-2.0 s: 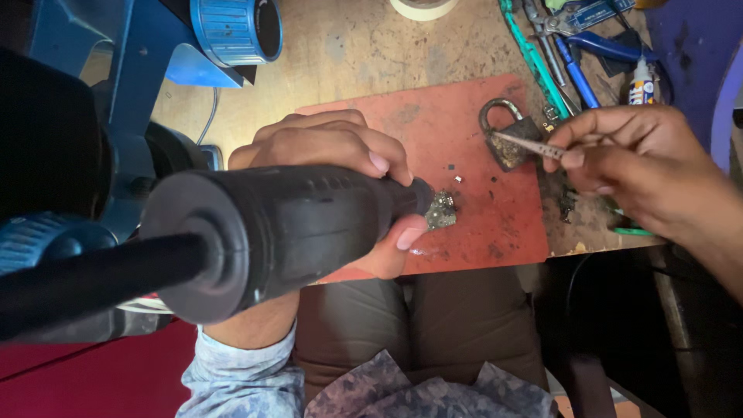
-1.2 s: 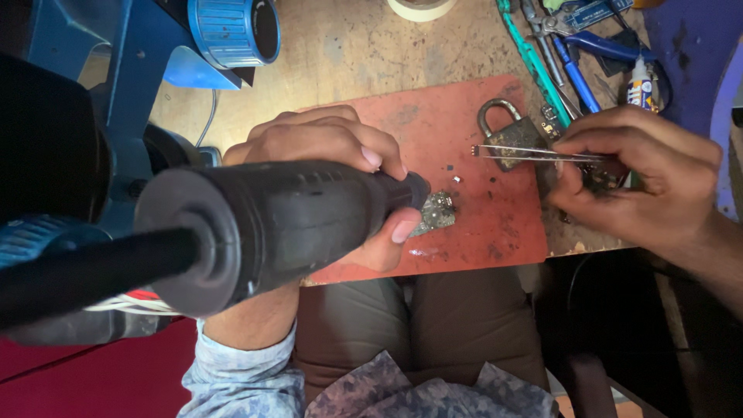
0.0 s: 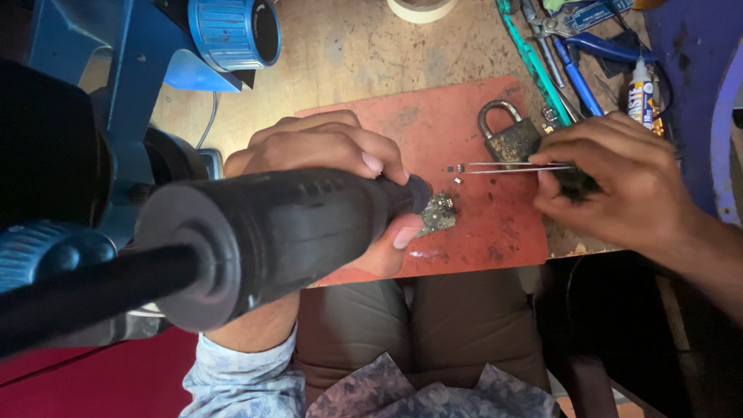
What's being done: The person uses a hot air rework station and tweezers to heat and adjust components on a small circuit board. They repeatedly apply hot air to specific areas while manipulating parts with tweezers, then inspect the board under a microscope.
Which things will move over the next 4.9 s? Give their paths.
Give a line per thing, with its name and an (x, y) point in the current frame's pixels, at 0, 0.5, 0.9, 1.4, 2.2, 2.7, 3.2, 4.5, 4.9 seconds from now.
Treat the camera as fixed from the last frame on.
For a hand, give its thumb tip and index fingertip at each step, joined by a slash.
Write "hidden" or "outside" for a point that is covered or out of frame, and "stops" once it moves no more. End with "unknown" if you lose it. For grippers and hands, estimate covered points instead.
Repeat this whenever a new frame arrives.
metal tweezers: (525, 167) (529, 155) (529, 154) (520, 177) (514, 187) (513, 183) (519, 187) (515, 194) (515, 193)
tiny silver component: (457, 180) (457, 180) (457, 180) (457, 180) (451, 192) (451, 191) (452, 195) (441, 205) (441, 204)
right hand: (544, 180)/(546, 158) (547, 170)/(547, 144) (556, 167)/(551, 144) (552, 188)/(547, 169) (546, 193)/(547, 183) (545, 193)/(545, 180) (553, 192)/(550, 177) (540, 202)/(530, 184) (543, 201)/(540, 184)

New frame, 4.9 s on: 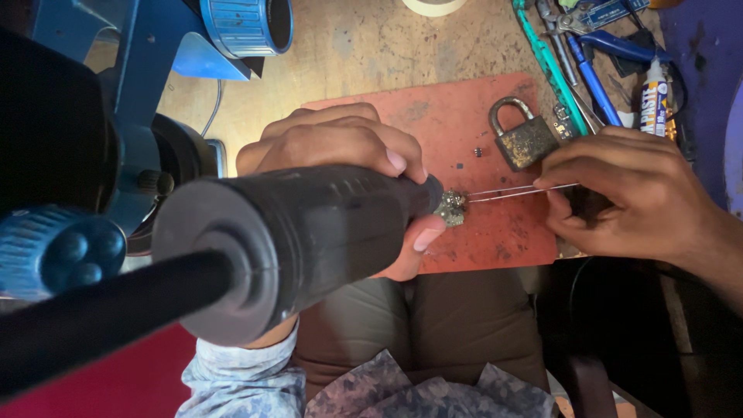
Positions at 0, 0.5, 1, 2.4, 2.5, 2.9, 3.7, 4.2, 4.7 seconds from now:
right hand: (554, 200)/(552, 184) (547, 201)/(550, 187) (543, 202)/(547, 192) (541, 202)/(544, 186) (543, 203)/(546, 186) (545, 203)/(547, 187) (551, 212)/(532, 177) (542, 212)/(535, 181) (542, 213)/(530, 185)

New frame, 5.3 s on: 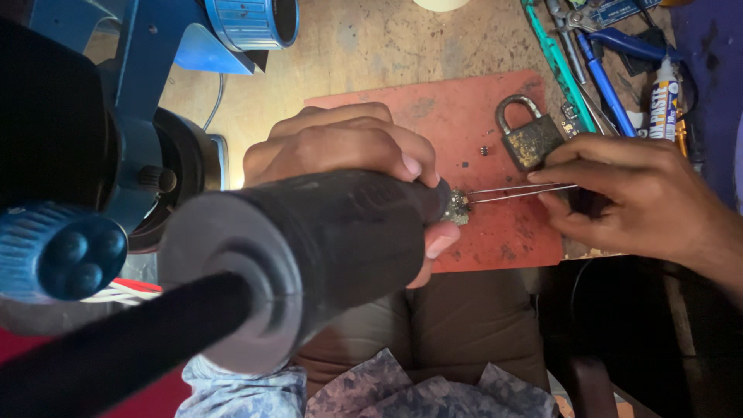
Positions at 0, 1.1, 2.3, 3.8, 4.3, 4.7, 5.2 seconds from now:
black hot air gun handpiece: (323, 244) (365, 249) stops
left hand: (462, 230)/(411, 161) (491, 247)/(441, 177) (485, 252)/(442, 179) (487, 244)/(438, 178) (487, 250)/(439, 177) stops
right hand: (548, 210)/(542, 178) (545, 205)/(553, 189) stops

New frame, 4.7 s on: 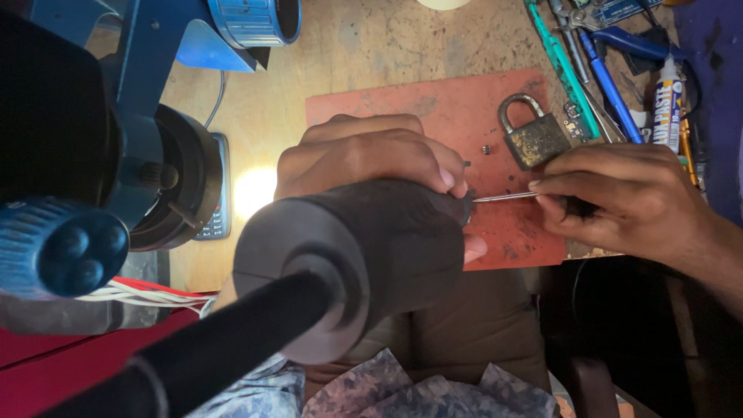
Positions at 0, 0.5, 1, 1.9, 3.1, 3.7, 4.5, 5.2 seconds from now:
black hot air gun handpiece: (363, 251) (363, 254) (362, 256) (363, 258) (362, 259) (360, 263) (359, 266) (344, 250)
metal tweezers: (526, 195) (525, 191) (525, 190) (525, 192) (524, 193) (525, 192) (534, 197) (595, 165)
right hand: (543, 217)/(550, 190) (544, 212)/(551, 186) (543, 214)/(548, 189) (542, 209)/(548, 190) (542, 216)/(547, 191) (545, 205)/(551, 187) (555, 206)/(558, 185) (621, 162)/(599, 128)

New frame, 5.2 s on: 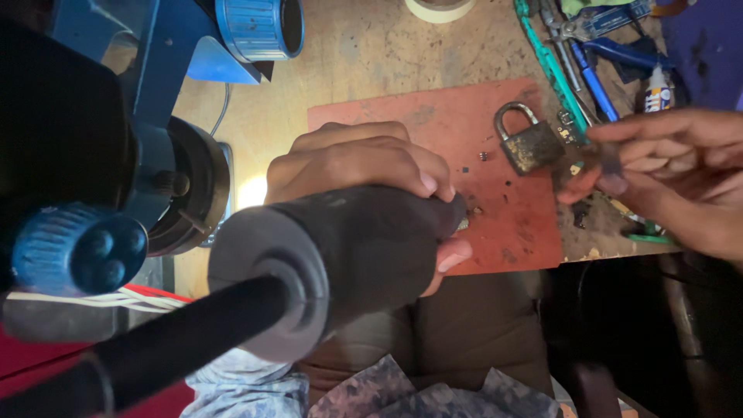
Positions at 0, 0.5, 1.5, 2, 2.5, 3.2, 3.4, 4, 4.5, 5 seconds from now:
black hot air gun handpiece: (342, 255) (344, 251) (347, 253) (347, 257) (349, 262) (346, 266) (345, 269) (343, 274) (341, 274) (347, 275)
metal tweezers: (586, 172) (563, 186) (560, 235) (578, 202) (581, 207) (565, 224) (577, 215) (572, 217) (563, 225) (566, 230)
right hand: (612, 168)/(589, 136) (551, 217)/(559, 186) (533, 245)/(521, 213) (543, 226)/(536, 191) (541, 220)/(536, 195) (525, 236)/(522, 212) (537, 231)/(532, 202) (533, 234)/(528, 208) stops

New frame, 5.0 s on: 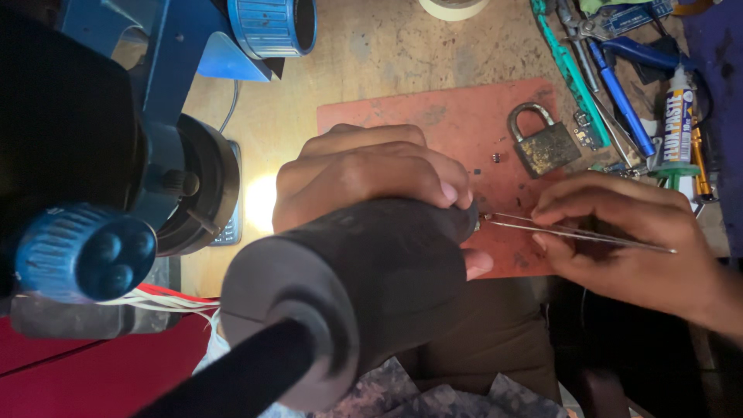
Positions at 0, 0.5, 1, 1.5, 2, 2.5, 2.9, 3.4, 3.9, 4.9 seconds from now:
black hot air gun handpiece: (362, 282) (364, 286) (379, 226) (388, 160) (374, 207) (347, 217) (346, 231) (355, 226) (350, 224) (363, 227)
metal tweezers: (580, 235) (591, 239) (634, 211) (605, 223) (587, 237) (589, 230) (586, 233) (586, 228) (569, 193) (565, 185)
tiny silver component: (488, 217) (497, 205) (497, 205) (497, 205) (497, 205) (497, 205) (497, 205) (496, 203) (481, 195) (479, 192)
left hand: (503, 265)/(441, 190) (502, 268)/(437, 189) (498, 230)/(450, 164) (508, 185)/(480, 118) (494, 223)/(450, 159) (495, 231)/(425, 168) (483, 236)/(424, 172) (479, 230)/(427, 168) (484, 233)/(430, 166) (482, 223)/(436, 166)
right hand: (545, 244)/(543, 216) (546, 245)/(551, 220) (570, 216)/(563, 184) (552, 231)/(557, 207) (546, 232)/(554, 217) (545, 221)/(555, 209) (543, 232)/(551, 208) (543, 227)/(549, 208) (541, 224)/(525, 194) (536, 215)/(510, 186)

